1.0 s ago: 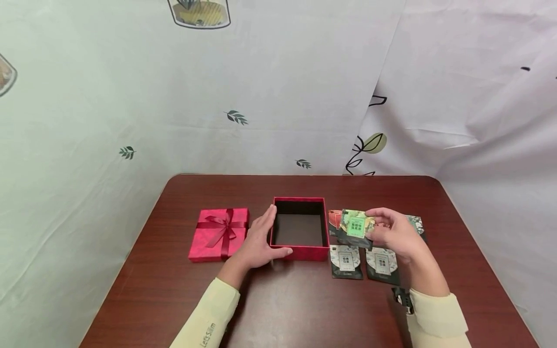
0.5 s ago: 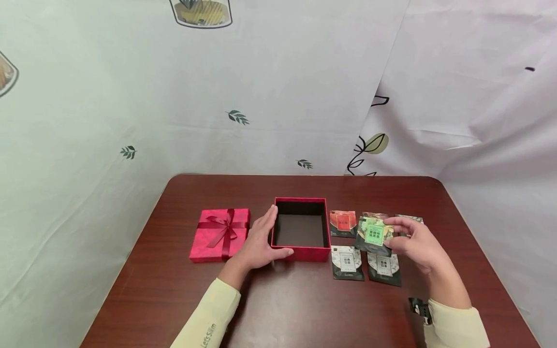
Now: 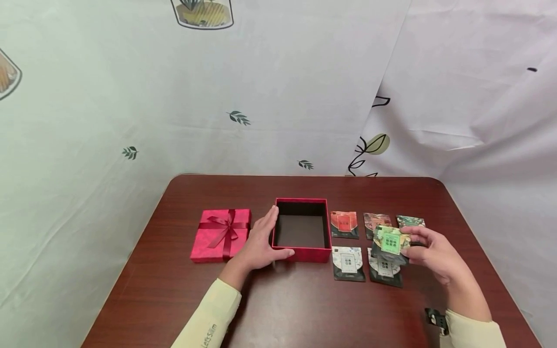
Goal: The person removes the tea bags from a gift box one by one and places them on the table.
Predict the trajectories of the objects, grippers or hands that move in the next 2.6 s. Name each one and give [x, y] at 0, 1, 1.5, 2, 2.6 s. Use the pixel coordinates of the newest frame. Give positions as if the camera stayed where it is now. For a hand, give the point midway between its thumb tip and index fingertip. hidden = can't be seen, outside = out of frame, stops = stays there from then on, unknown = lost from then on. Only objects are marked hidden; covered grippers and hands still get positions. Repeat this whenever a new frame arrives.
light green tea bag packet: [391, 245] [412, 263] [421, 269] stops
right hand: [400, 243] [424, 262] [432, 268] stops

